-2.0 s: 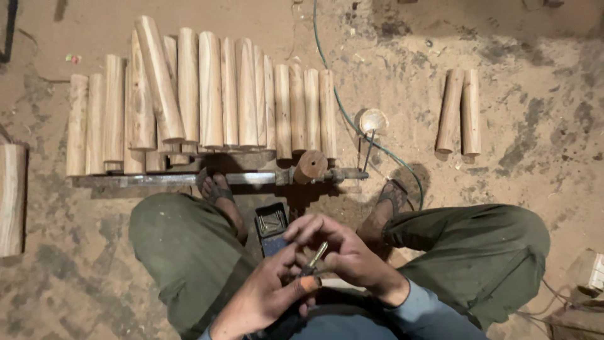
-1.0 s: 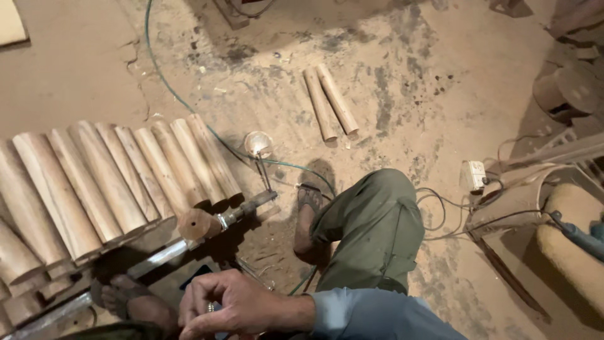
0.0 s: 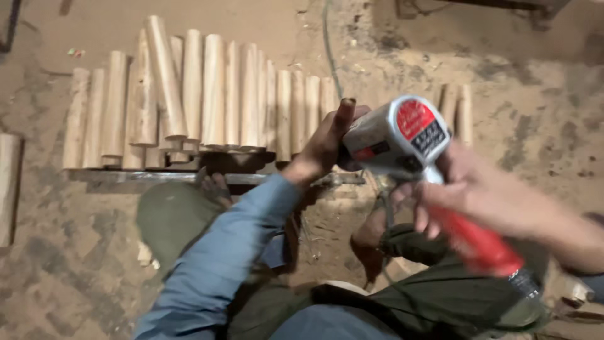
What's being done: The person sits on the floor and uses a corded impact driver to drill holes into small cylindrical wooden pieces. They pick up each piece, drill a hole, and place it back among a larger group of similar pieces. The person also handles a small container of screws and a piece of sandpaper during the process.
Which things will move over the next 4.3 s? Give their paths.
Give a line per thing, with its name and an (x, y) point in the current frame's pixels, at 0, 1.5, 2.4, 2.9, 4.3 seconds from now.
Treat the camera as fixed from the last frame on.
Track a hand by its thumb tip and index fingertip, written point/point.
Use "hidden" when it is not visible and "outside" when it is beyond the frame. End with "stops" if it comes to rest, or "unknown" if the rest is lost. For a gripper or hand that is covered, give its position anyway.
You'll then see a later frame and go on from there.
impact driver with red handle: (404, 146) (316, 235) (312, 252) (332, 233) (324, 277)
flat wooden glue stick: (372, 132) (372, 132) (381, 131) (414, 124) (399, 195)
threaded metal screw: hidden (322, 139) (322, 211) (342, 176) (367, 189)
left hand: (344, 100)/(380, 121) (315, 166)/(337, 174) (315, 256)/(321, 257) (339, 221)/(339, 228) (343, 228)/(354, 243)
right hand: (419, 189)/(403, 169) (357, 266)/(324, 234) (388, 131)/(386, 130) (431, 139)/(430, 136) (411, 220)/(424, 203)

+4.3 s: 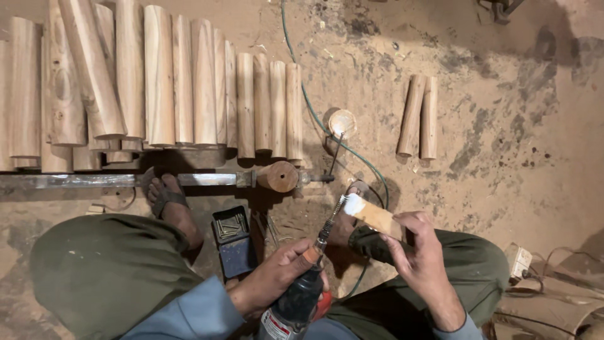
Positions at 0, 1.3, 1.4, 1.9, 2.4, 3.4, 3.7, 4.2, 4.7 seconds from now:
impact driver with red handle: (294, 307) (299, 306) (298, 309) (306, 287) (301, 267) (372, 140) (349, 141) (344, 139) (347, 145)
flat wooden glue stick: (376, 216) (378, 205) (373, 211) (369, 131) (344, 125) hidden hidden hidden hidden
threaded metal screw: (340, 205) (343, 199) (341, 206) (332, 204) (298, 169) hidden hidden hidden hidden
left hand: (314, 251)/(325, 263) (318, 255)/(317, 260) (319, 254)/(319, 260) (324, 271)/(323, 266) (308, 222)/(311, 234) (292, 114)/(333, 134) (284, 118)/(315, 151) (285, 127)/(318, 132) (284, 122)/(320, 145)
right hand: (384, 235)/(399, 220) (406, 237)/(414, 215) (402, 236)/(409, 215) (372, 140)/(381, 135) (354, 207)/(338, 205) (391, 192)/(409, 143) (369, 183)/(380, 139) (379, 183)/(391, 135) (376, 194)/(397, 144)

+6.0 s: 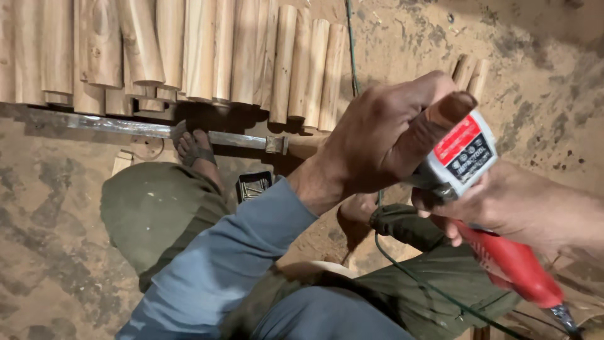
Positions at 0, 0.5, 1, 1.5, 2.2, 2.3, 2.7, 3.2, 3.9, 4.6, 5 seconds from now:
impact driver with red handle: (458, 165) (453, 162) (449, 166) (449, 155) (449, 152) (442, 148) (442, 147) (438, 144) (461, 172) (421, 183) (443, 181)
left hand: (443, 129)/(441, 127) (443, 132)/(439, 129) (432, 127)/(437, 125) (420, 126)/(430, 123) (421, 123)/(426, 123) (417, 121)/(426, 119) (416, 119)/(423, 116) (415, 117)/(424, 112) (411, 113)/(411, 118) (410, 105)/(419, 99) (452, 118)/(460, 89)
right hand: (443, 231)/(418, 218) (444, 234)/(436, 228) (442, 222)/(443, 216) (439, 217)/(435, 206) (434, 216)/(435, 207) (442, 218)/(443, 216) (447, 217)/(453, 218) (441, 215)/(442, 214) (413, 197)/(405, 178) (409, 191)/(395, 178) (440, 202)/(439, 194)

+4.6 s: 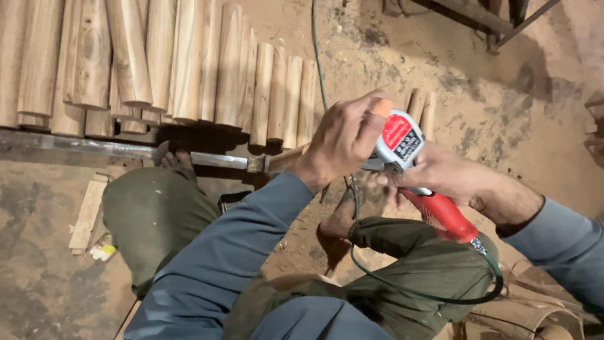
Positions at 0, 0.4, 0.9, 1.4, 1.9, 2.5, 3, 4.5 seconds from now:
impact driver with red handle: (398, 149) (419, 157) (342, 257) (281, 231) (303, 243) stops
wooden cylinder: (288, 160) (288, 160) (296, 160) (304, 159) (312, 159) (311, 153) (316, 152) (326, 139)
metal clamp handle rod: hidden hidden hidden (341, 150) (367, 138) (367, 125) (367, 146) (348, 148)
left hand: (381, 111)/(387, 109) (414, 119)/(417, 99) (376, 111)/(384, 111) (340, 100)/(334, 109) (316, 125)/(321, 139) (312, 131)/(316, 143) (313, 129)/(320, 142) (317, 129)/(322, 142)
right hand: (385, 185)/(372, 178) (410, 197)/(409, 191) (366, 282)/(359, 250) (289, 246)/(288, 229) (330, 165)/(334, 172) (341, 147)/(338, 151) (347, 166)/(346, 167) (340, 140)/(338, 153)

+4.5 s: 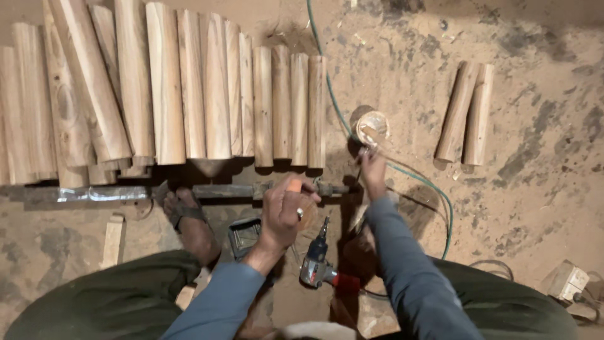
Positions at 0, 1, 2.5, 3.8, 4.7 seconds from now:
wooden cylinder: (299, 208) (174, 108) hidden (78, 89) (78, 89)
wooden cylinder: (457, 111) (457, 111) (456, 110) (317, 180) (294, 206)
metal clamp handle rod: (361, 170) hidden (349, 214) (349, 214) hidden
left hand: (296, 184)/(311, 189) (297, 236)/(274, 182) (250, 214)/(242, 197) (304, 210)/(298, 179) (309, 228)/(304, 185)
right hand: (359, 150)/(357, 164) (176, 169)/(201, 123) (426, 150)/(446, 152) (317, 203)/(328, 166) (298, 224)/(308, 189)

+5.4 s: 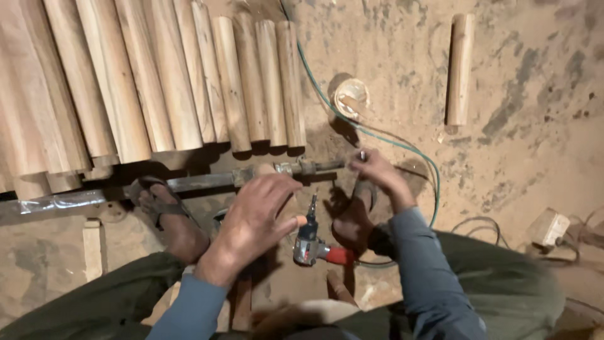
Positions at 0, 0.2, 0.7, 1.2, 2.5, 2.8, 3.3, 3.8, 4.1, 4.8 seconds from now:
wooden cylinder: (267, 181) (264, 179) (264, 176) (261, 172) (260, 183) (272, 194) (275, 204) (275, 202) (275, 202) (44, 313)
metal clamp handle rod: (361, 162) (342, 151) (343, 148) (329, 162) (340, 184) (343, 188) (349, 199) (334, 137) (317, 146) (62, 294)
left hand: (306, 224)/(300, 185) (303, 223)/(298, 185) (303, 218)/(295, 181) (303, 213)/(295, 178) (302, 208)/(294, 182) (301, 187)/(294, 179) (253, 165)/(283, 166) (261, 178)/(283, 180) (265, 175)/(287, 174) outside
right hand: (348, 162)/(351, 160) (345, 130)/(347, 137) (356, 127)/(349, 137) (338, 165)/(339, 162) (341, 180)/(340, 178) (347, 173)/(345, 167) (363, 186)/(361, 181) (356, 108)/(347, 112) (342, 85)/(338, 95) (236, 233)/(231, 229)

